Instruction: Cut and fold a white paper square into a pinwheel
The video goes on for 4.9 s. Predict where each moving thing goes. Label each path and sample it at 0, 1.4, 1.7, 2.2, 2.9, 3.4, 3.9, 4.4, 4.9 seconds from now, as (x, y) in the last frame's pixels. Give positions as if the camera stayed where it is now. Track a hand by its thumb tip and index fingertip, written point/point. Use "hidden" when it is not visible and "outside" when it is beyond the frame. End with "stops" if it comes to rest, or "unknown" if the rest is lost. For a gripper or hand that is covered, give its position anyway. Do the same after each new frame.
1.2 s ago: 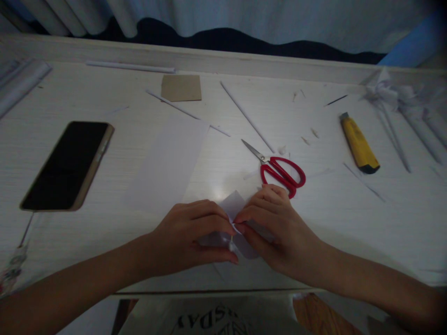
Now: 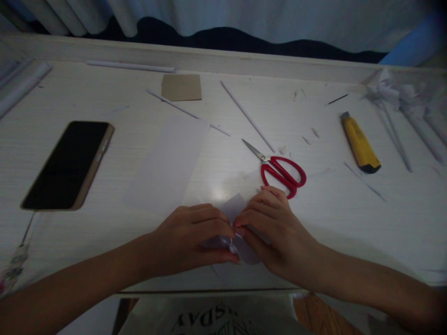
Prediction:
left hand: (234, 260)/(233, 241) (233, 259)/(228, 249) (232, 258)/(227, 249) (231, 258)/(225, 249) (234, 260)/(227, 248) (237, 259)/(224, 231) (237, 252)/(223, 236) (235, 254)/(224, 236) (232, 243)/(224, 236)
right hand: (241, 230)/(237, 235) (240, 239)/(236, 238) (238, 240)/(236, 237) (238, 240)/(236, 237) (239, 237)/(234, 237) (240, 232)/(233, 233) stops

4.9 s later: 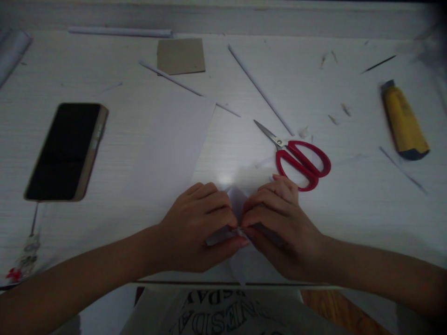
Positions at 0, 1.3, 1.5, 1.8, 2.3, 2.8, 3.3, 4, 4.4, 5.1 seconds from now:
white paper pinwheel: (239, 233) (237, 229) (236, 230) (240, 230) (242, 221) (242, 228) (238, 229) (239, 230) (240, 232) (242, 235)
left hand: (242, 240)/(233, 232) (227, 201)/(221, 193) (229, 198)/(225, 189) (238, 201)/(239, 187) (229, 198)/(236, 195) (234, 201)/(240, 195) (234, 206)/(252, 202) (238, 208)/(247, 211) (233, 208)/(249, 212) (229, 217)/(242, 216)
right hand: (250, 230)/(245, 232) (258, 228)/(245, 216) (250, 235)/(247, 217) (254, 225)/(249, 219) (260, 216)/(247, 215) (255, 242)/(238, 224) (251, 239)/(246, 227) (253, 242)/(246, 224) (255, 248)/(250, 233) (256, 253)/(253, 240)

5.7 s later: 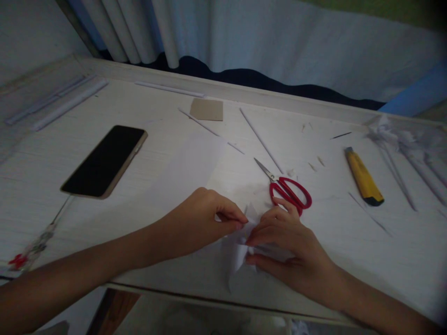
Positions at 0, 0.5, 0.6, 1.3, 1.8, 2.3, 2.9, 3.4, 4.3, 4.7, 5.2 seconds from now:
left hand: (239, 225)/(249, 227) (241, 228)/(253, 228) (241, 228)/(252, 228) (238, 233)/(255, 234) (239, 235)/(253, 236) (239, 235)/(256, 237) (235, 238)/(250, 241) (237, 237)/(251, 237) stops
right hand: (249, 261)/(247, 249) (250, 260)/(248, 248) (250, 259)/(248, 246) (249, 260)/(248, 246) (248, 260)/(247, 247) (247, 259)/(248, 247) (241, 255)/(243, 245) stops

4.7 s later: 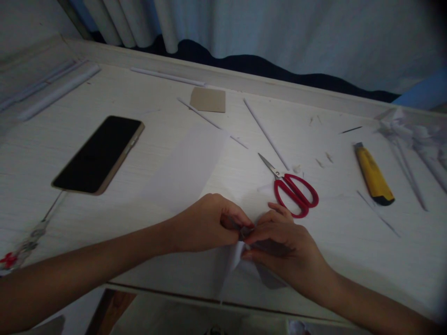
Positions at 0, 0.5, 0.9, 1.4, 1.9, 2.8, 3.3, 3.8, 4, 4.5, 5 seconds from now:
right hand: (244, 256)/(245, 247) (242, 256)/(245, 247) (240, 256)/(242, 246) (242, 259)/(245, 251) (246, 263)/(249, 255) (246, 263)/(249, 255) (245, 262)/(247, 255) (246, 265)/(247, 256) stops

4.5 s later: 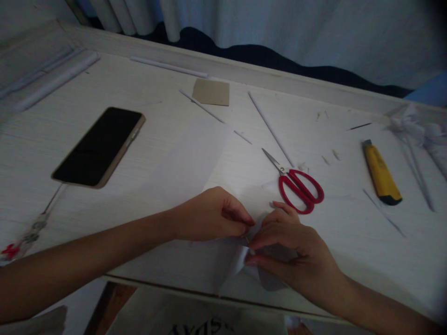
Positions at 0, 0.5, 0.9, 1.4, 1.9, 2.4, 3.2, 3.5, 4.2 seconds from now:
left hand: (247, 233)/(256, 231) (244, 235)/(257, 232) (241, 238)/(258, 230) (239, 240)/(261, 232) (240, 240)/(261, 236) (241, 241)/(264, 240) (239, 241)/(261, 236) (239, 242)/(261, 236) (239, 240)/(265, 238)

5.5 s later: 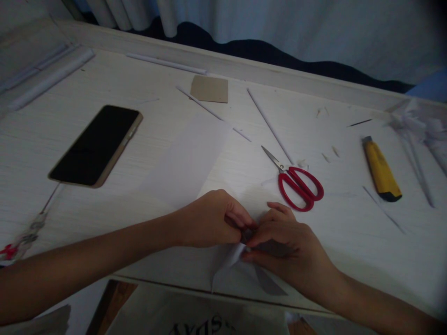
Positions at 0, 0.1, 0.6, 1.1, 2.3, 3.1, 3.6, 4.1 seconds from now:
white paper pinwheel: (242, 248) (242, 249) (241, 249) (241, 248) (247, 246) (259, 247) (258, 238) (260, 220)
left hand: (240, 239)/(261, 239) (240, 238)/(260, 239) (240, 239)/(260, 237) (239, 236)/(259, 238) (248, 236)/(262, 236) (253, 256)/(268, 225) (256, 245)/(267, 215) (253, 233)/(265, 196)
right hand: (245, 257)/(248, 251) (245, 257)/(247, 251) (244, 257)/(247, 251) (242, 257)/(248, 252) (247, 252)/(262, 241) (277, 264)/(274, 229) (277, 246)/(276, 207) (287, 233)/(286, 199)

